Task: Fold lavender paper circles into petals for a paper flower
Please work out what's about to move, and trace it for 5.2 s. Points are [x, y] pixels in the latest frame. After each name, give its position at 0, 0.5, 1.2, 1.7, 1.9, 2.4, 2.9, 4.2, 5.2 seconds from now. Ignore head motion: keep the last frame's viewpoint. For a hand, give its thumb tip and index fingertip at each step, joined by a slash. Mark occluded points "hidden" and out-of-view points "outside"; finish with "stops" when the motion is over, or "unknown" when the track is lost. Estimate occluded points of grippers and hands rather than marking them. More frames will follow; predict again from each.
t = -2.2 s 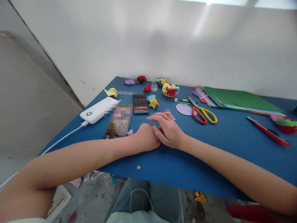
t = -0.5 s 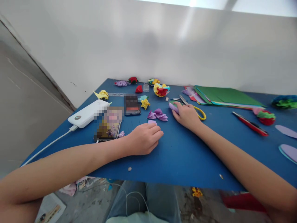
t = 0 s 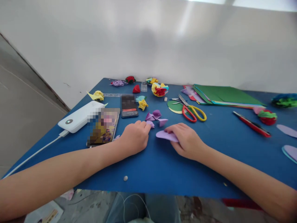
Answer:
lavender paper circle: [167, 136] [164, 139] [160, 136] [161, 137] [160, 137] [158, 140] [157, 139] [161, 135] [154, 135]
left hand: [147, 133]/[147, 132] [159, 144]/[160, 136] [153, 141]/[150, 140] [150, 139]/[156, 137] [156, 145]/[158, 137] [165, 164]/[162, 153] [164, 159]/[160, 149] [155, 136]/[150, 135] [158, 132]/[157, 128]
right hand: [172, 138]/[167, 133] [168, 144]/[161, 139] [170, 142]/[167, 142] [171, 143]/[169, 144] [171, 142]/[170, 143] [165, 138]/[169, 142] [164, 135]/[167, 139] [170, 137]/[172, 138] [169, 143]/[165, 138]

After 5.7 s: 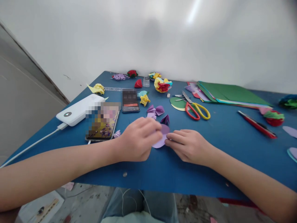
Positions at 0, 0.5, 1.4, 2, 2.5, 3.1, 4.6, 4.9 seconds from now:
lavender paper circle: [161, 136] [159, 132] [157, 132] [156, 131] [156, 131] [159, 131] [146, 147] [158, 147]
left hand: [153, 139]/[159, 137] [155, 142]/[159, 137] [161, 156]/[161, 142] [159, 153]/[160, 140] [161, 155]/[160, 139] [160, 156]/[154, 141] [152, 132]/[159, 130] [164, 139]/[165, 137]
right hand: [172, 145]/[166, 143] [167, 138]/[167, 140] [165, 142]/[162, 138] [166, 141]/[161, 139] [166, 140]/[162, 138] [165, 149]/[162, 141] [160, 151]/[154, 149] [173, 139]/[167, 146]

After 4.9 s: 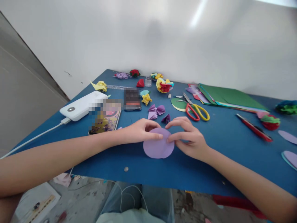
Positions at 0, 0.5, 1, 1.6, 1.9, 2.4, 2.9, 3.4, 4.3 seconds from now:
lavender paper circle: [158, 143] [158, 131] [159, 130] [163, 133] [162, 134] [163, 136] [165, 125] [166, 132] [162, 132]
left hand: [165, 136]/[165, 135] [160, 127]/[160, 128] [166, 132]/[167, 132] [163, 134]/[169, 132] [163, 135]/[166, 137] [162, 140]/[157, 147] [162, 130]/[158, 136] [162, 119]/[158, 133] [164, 128]/[163, 123]
right hand: [173, 136]/[167, 142] [170, 140]/[166, 140] [170, 133]/[170, 133] [168, 132]/[168, 134] [168, 133]/[168, 134] [164, 142]/[166, 140] [172, 132]/[168, 123] [175, 138]/[167, 132] [173, 142]/[163, 134]

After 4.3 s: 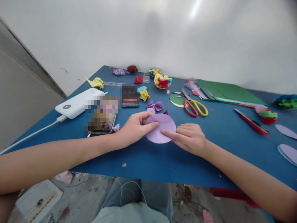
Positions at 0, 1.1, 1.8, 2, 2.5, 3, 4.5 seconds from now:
left hand: [162, 124]/[161, 119] [165, 131]/[165, 131] [162, 132]/[164, 130] [163, 137]/[166, 125] [162, 124]/[163, 131] [162, 122]/[164, 132] [158, 123]/[162, 127]
right hand: [171, 138]/[161, 131] [168, 126]/[168, 128] [165, 135]/[163, 125] [165, 136]/[164, 128] [172, 125]/[166, 119] [172, 126]/[166, 121] [172, 128]/[162, 123]

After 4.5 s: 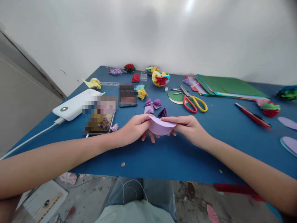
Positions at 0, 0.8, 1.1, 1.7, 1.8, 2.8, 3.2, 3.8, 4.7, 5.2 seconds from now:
lavender paper circle: [161, 126] [161, 132] [160, 134] [165, 129] [164, 128] [159, 121] [164, 130] [162, 137] [164, 130] [162, 131]
left hand: [156, 121]/[160, 125] [160, 129]/[162, 132] [160, 129]/[161, 135] [159, 121]/[158, 131] [166, 141]/[162, 124] [152, 112]/[154, 126] [161, 123]/[157, 134] [162, 130]/[157, 138] [161, 125]/[154, 133] [158, 128]/[151, 134]
right hand: [171, 125]/[160, 121] [165, 129]/[162, 131] [165, 130]/[161, 134] [167, 129]/[165, 133] [166, 129]/[168, 138] [174, 124]/[164, 120] [176, 128]/[163, 118] [171, 136]/[160, 128] [176, 131]/[161, 121] [166, 125]/[164, 129]

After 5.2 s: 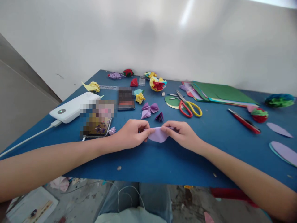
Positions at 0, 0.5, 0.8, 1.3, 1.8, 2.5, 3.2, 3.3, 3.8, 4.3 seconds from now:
lavender paper circle: [158, 134] [157, 139] [158, 144] [159, 138] [159, 129] [159, 131] [161, 138] [160, 139] [158, 144] [158, 145]
left hand: [155, 132]/[148, 138] [157, 134]/[151, 142] [157, 138]/[149, 146] [155, 132]/[141, 142] [153, 121]/[139, 138] [153, 123]/[139, 139] [158, 133]/[145, 144] [159, 133]/[149, 143] [157, 135]/[151, 144] [156, 138]/[151, 144]
right hand: [162, 129]/[161, 133] [162, 132]/[161, 136] [160, 137]/[159, 139] [163, 130]/[157, 133] [166, 144]/[162, 118] [168, 136]/[163, 120] [170, 133]/[159, 127] [170, 134]/[158, 128] [167, 139]/[157, 132] [165, 141]/[158, 135]

